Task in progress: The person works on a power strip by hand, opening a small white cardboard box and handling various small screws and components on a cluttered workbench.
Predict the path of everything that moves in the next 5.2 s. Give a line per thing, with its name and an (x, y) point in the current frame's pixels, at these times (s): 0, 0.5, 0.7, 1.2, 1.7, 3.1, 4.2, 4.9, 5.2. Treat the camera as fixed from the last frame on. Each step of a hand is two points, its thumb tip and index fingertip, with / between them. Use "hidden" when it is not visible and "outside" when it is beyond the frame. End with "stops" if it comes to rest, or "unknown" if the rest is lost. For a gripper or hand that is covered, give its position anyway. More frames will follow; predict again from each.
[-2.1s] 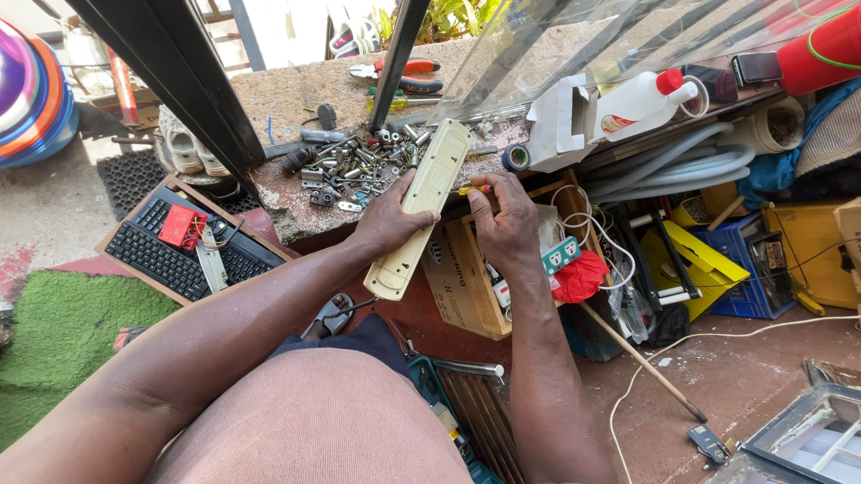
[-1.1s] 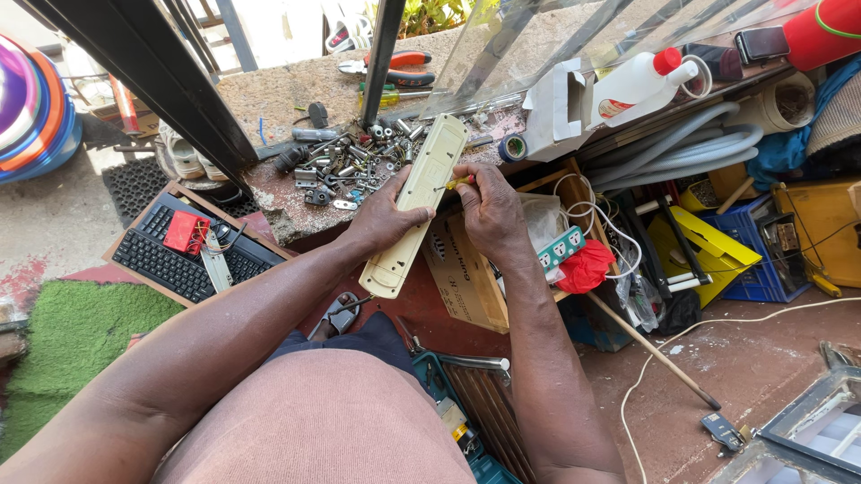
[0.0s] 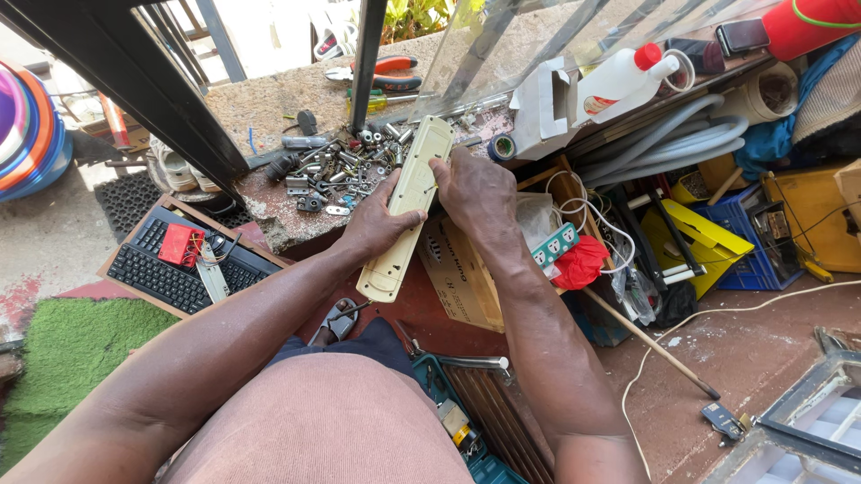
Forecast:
right hand: (432, 169)/(456, 172) (432, 177)/(459, 168) (434, 175)/(457, 179) (432, 175)/(460, 182) (428, 175)/(459, 165) (430, 185)/(448, 175) (429, 182)/(446, 173) (424, 184)/(436, 181) (426, 178)/(441, 182)

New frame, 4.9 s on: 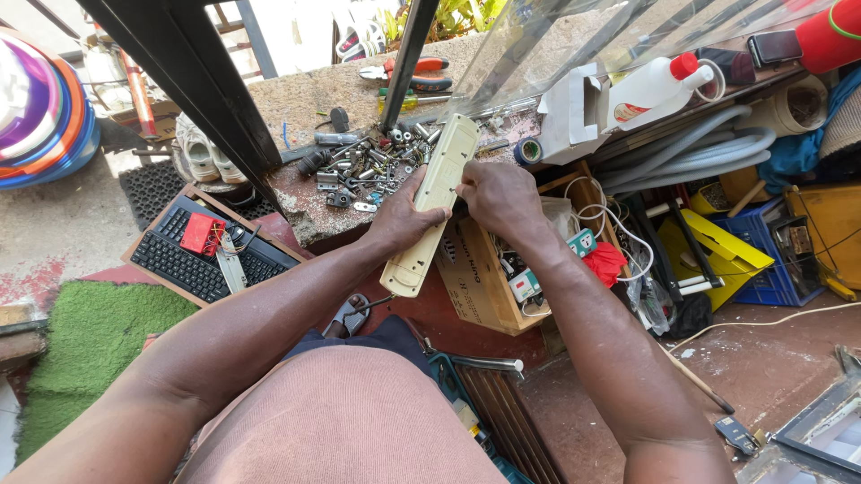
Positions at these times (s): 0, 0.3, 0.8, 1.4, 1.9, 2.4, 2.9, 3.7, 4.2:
cream power strip: (430, 206) (431, 206) (433, 213) (413, 237) (432, 236) (447, 231) (453, 202) (467, 205) (485, 202)
small yellow-handled screwdriver: hidden hidden (517, 184) (474, 222) (483, 210) (501, 202) (450, 307) (460, 300) (456, 298)
left hand: (449, 217)/(426, 164) (449, 219)/(426, 164) (441, 240)/(432, 185) (410, 267)/(417, 211) (419, 264)/(428, 240) (416, 236)/(442, 260) (430, 204)/(458, 230) (439, 207)/(468, 233) (450, 209)/(474, 228)
right hand: (457, 188)/(468, 186) (458, 183)/(472, 186) (513, 198)/(515, 169) (459, 220)/(460, 212) (478, 209)/(474, 217) (494, 194)/(488, 205) (451, 309)/(446, 297) (465, 314)/(455, 291) (463, 313)/(449, 292)

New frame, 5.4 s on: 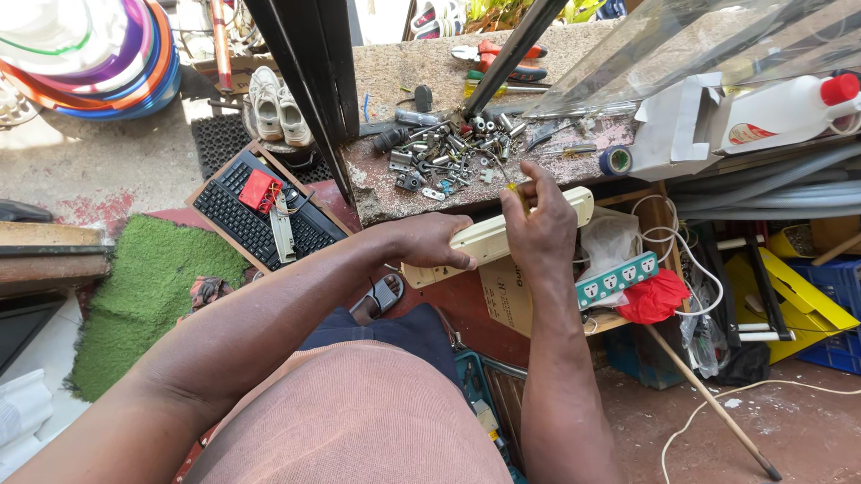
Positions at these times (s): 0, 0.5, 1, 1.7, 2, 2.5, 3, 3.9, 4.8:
small yellow-handled screwdriver: (513, 187) (502, 180) (508, 182) (495, 175) (482, 171) (488, 178) (499, 180) (491, 184) (490, 185)
right hand: (508, 191)/(520, 169) (487, 172)/(492, 165) (496, 177)/(499, 171) (484, 172)/(488, 162) (471, 171)/(473, 160) (482, 178)/(481, 167) (491, 180)/(490, 171) (481, 183)/(480, 175) (481, 182)/(481, 173)

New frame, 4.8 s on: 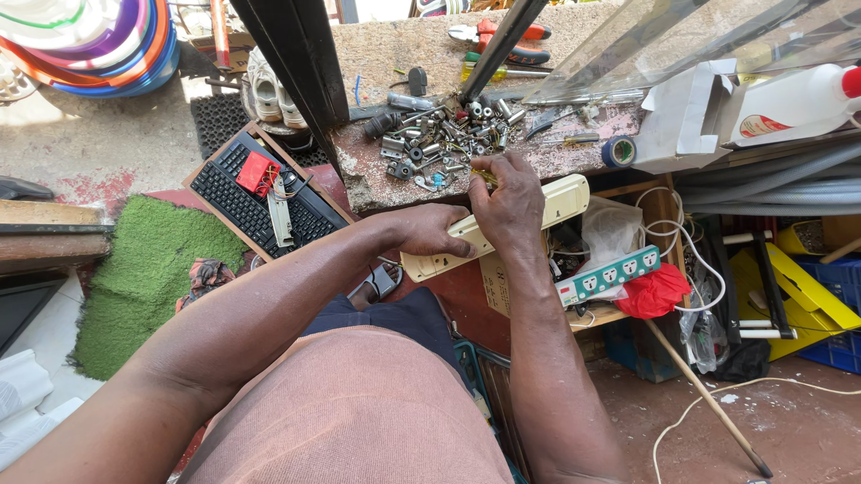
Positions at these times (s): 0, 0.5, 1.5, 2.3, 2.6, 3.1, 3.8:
small yellow-handled screwdriver: (487, 176) (519, 163) (512, 168) (500, 171) (522, 165) (518, 160) (521, 143)
right hand: (477, 173)/(477, 163) (507, 160)/(511, 147) (505, 166)/(503, 155) (486, 168)/(485, 158) (510, 162)/(511, 151) (508, 159)/(510, 149) (511, 144)/(512, 135)

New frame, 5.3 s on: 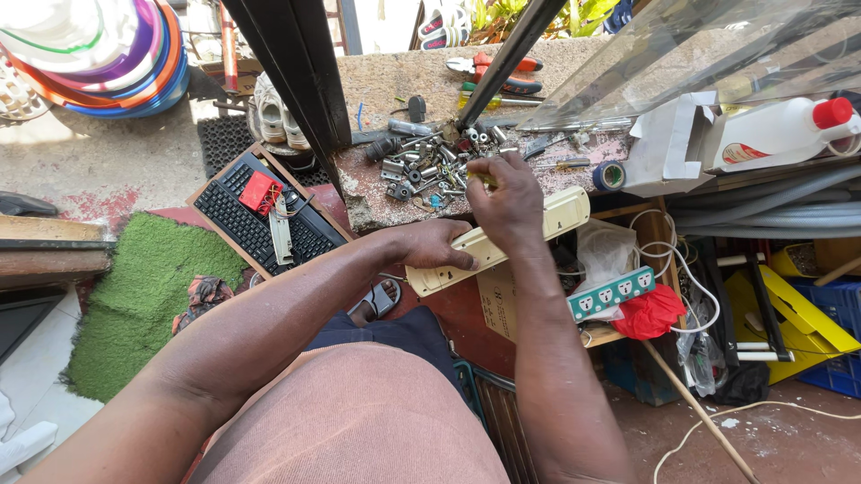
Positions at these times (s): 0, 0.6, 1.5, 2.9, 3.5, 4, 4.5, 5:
cream power strip: (498, 242) (479, 232) (497, 246) stops
small yellow-handled screwdriver: (486, 177) (460, 165) (456, 181) (468, 169) (474, 168) (467, 166) (460, 171) (441, 174)
left hand: (475, 269)/(470, 250) (455, 257)/(454, 239) (474, 273)/(475, 247) (475, 272)/(477, 243) (473, 269)/(476, 241) (473, 269)/(477, 242) stops
right hand: (476, 178)/(474, 167) (456, 164)/(454, 152) (447, 185)/(448, 175) (461, 169)/(463, 160) (465, 167)/(467, 157) (457, 168)/(457, 159) (451, 172)/(448, 160) (432, 179)/(431, 168)

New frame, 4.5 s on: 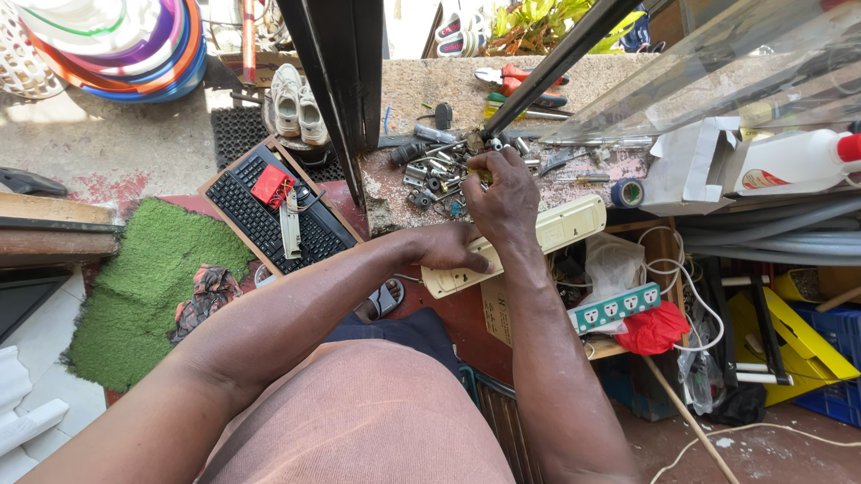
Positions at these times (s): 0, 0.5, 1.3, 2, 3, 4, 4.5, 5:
cream power strip: (514, 246) (512, 247) (526, 235) (550, 226) (545, 226) stops
small yellow-handled screwdriver: (483, 175) (464, 177) (564, 219) (534, 282) (502, 285) (503, 280) (507, 284) (559, 287)
left hand: (490, 272)/(489, 249) (484, 275)/(485, 249) (505, 239)/(506, 250) (515, 215)/(529, 247) (515, 219)/(527, 245) (514, 217)/(524, 241) (515, 214)/(530, 242) (506, 201)/(530, 245)
right hand: (474, 175)/(472, 164) (454, 181)/(454, 170) (544, 204)/(557, 197) (530, 285)/(537, 275) (499, 290)/(504, 273) (492, 278)/(508, 279) (500, 284)/(512, 278) (555, 275)/(559, 268)

